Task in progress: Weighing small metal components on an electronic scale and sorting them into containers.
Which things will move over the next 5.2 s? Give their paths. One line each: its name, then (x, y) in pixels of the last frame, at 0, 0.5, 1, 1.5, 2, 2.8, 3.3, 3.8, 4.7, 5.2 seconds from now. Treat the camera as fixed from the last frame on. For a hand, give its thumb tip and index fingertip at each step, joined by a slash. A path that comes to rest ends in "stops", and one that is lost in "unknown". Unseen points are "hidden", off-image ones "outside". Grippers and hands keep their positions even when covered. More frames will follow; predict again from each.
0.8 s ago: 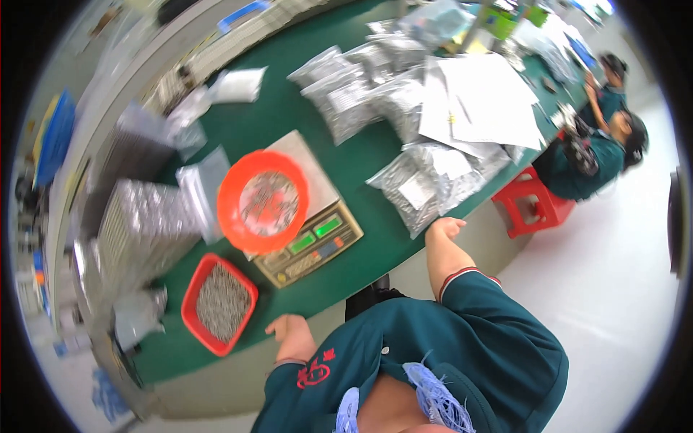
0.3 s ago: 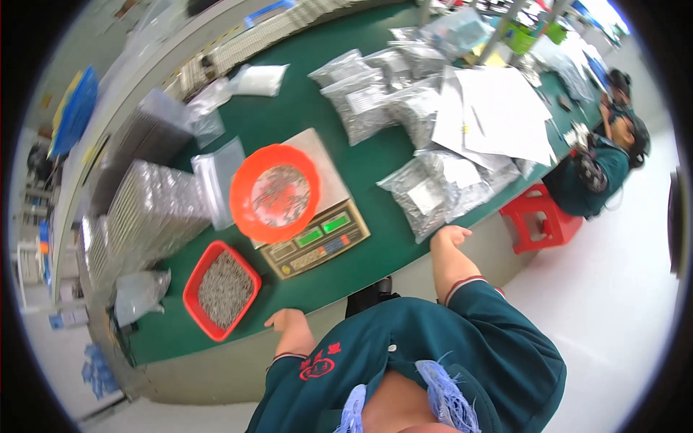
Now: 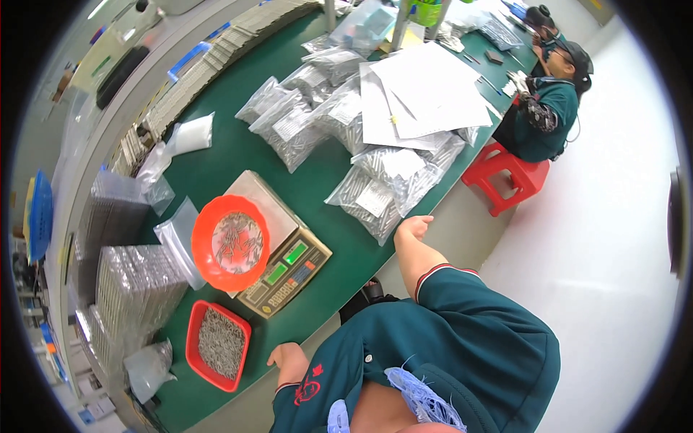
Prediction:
left hand: (262, 360)/(276, 361) (264, 364)/(275, 370) (267, 367)/(277, 374) (264, 358)/(275, 364) (260, 347)/(270, 350) (273, 368)/(287, 365) (274, 364)/(290, 361) (273, 358)/(291, 354) (255, 376)/(274, 369) (255, 377)/(274, 371)
right hand: (430, 216)/(414, 224) (430, 218)/(416, 225) (429, 218)/(415, 225) (432, 218)/(417, 224) (431, 217)/(415, 224) (431, 199)/(421, 209) (440, 208)/(430, 215) (312, 322)/(306, 310) (298, 321)/(281, 292) (301, 319)/(289, 287)

